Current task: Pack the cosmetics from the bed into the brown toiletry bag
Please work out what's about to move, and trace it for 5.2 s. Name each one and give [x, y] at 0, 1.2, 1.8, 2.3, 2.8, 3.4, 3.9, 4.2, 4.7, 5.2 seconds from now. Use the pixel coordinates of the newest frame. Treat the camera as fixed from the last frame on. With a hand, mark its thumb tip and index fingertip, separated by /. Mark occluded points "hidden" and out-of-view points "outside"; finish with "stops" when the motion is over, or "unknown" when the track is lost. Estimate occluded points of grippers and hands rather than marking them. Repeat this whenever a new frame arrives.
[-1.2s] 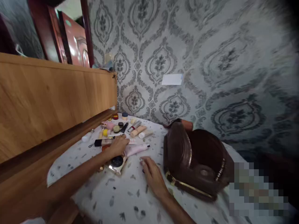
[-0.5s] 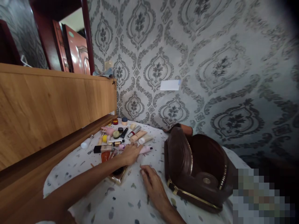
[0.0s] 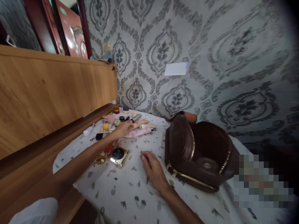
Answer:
square gold compact: [119, 155] [140, 151] [144, 146] [145, 147] [146, 146] [147, 145] [148, 145] [148, 146] [149, 144] [148, 143]
orange-red translucent cosmetic item: [108, 149] [108, 149] [106, 144] [120, 143] [121, 138] [122, 134] [128, 125] [129, 126] stops
small gold spoon: [100, 161] [100, 161] [104, 158] [119, 154] [131, 151] stops
left hand: [132, 129]/[134, 130] [138, 160]/[142, 141] [108, 160]/[106, 151] [117, 147]/[118, 140] [127, 150]/[131, 147] [122, 139]/[123, 135] [130, 128]/[127, 124] [129, 130]/[127, 125] [124, 130]/[123, 122] [139, 137]/[141, 135]
right hand: [143, 156]/[139, 155] [145, 152]/[142, 152] [149, 149]/[148, 151] [149, 149]/[148, 151] [151, 149]/[149, 150] [152, 148]/[150, 148] [153, 149]/[151, 149] [153, 148]/[151, 150] [153, 148]/[151, 146] [152, 147]/[150, 144]

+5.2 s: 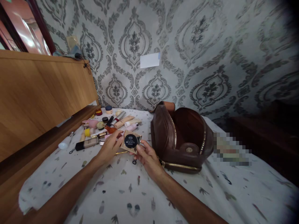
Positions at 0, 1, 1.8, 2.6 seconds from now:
square gold compact: [131, 142] [133, 142] [132, 140] [163, 111]
left hand: [123, 137]/[125, 134] [128, 143]/[128, 137] [128, 141]/[125, 131] [130, 144]/[130, 137]
right hand: [137, 145]/[135, 142] [143, 143]/[139, 138] [139, 147]/[139, 135] [177, 121]/[173, 105]

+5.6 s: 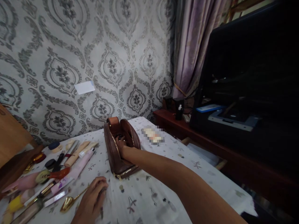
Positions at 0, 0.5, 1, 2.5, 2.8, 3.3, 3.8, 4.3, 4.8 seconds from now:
round pink jar: [18, 185] [18, 185] [18, 185] [18, 185] [18, 185] [13, 186] [14, 183] [15, 180] [66, 165]
left hand: [104, 190]/[108, 187] [105, 190]/[109, 188] [104, 190]/[108, 188] [87, 183]/[91, 182] [75, 180]/[80, 177] [16, 179]/[13, 178] unknown

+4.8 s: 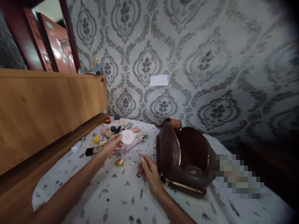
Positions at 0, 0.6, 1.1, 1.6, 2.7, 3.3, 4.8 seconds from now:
round pink jar: [127, 137] [142, 155] [140, 155] [141, 158] [142, 167] [144, 164] hidden
left hand: [123, 135]/[124, 137] [137, 156]/[139, 148] [137, 159]/[136, 147] [137, 159]/[135, 147] [136, 156]/[137, 153] [136, 157]/[139, 155] [142, 168]/[145, 167]
right hand: [141, 157]/[138, 156] [143, 158]/[142, 149] [137, 164]/[142, 149] [135, 165]/[142, 151] [133, 176]/[140, 153] [139, 174]/[145, 152] unknown

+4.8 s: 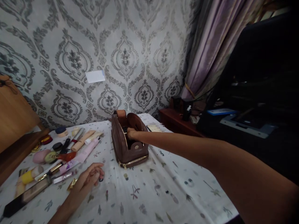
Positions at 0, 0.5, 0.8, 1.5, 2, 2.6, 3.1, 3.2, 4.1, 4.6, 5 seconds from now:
small gold spoon: [73, 184] [73, 184] [73, 184] [73, 184] [73, 184] [73, 184] [82, 174] stops
left hand: [98, 171]/[103, 167] [100, 173]/[104, 170] [100, 173]/[104, 170] [101, 174]/[105, 170] [98, 168]/[101, 166] [66, 160]/[70, 159] [73, 162]/[78, 160] [61, 161]/[67, 155] [40, 169]/[46, 167] [47, 169]/[48, 172] [49, 152]/[51, 153]

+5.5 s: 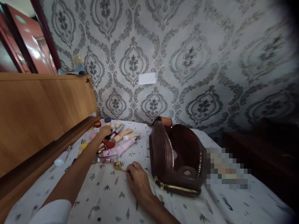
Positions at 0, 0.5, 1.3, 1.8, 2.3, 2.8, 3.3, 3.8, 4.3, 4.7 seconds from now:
right hand: [130, 172]/[126, 173] [130, 172]/[126, 174] [130, 165]/[127, 168] [130, 166]/[128, 164] [131, 162]/[128, 159] [129, 164]/[129, 158] [130, 166]/[131, 157] [132, 164]/[133, 157] [135, 161]/[135, 158] [136, 163]/[134, 158]

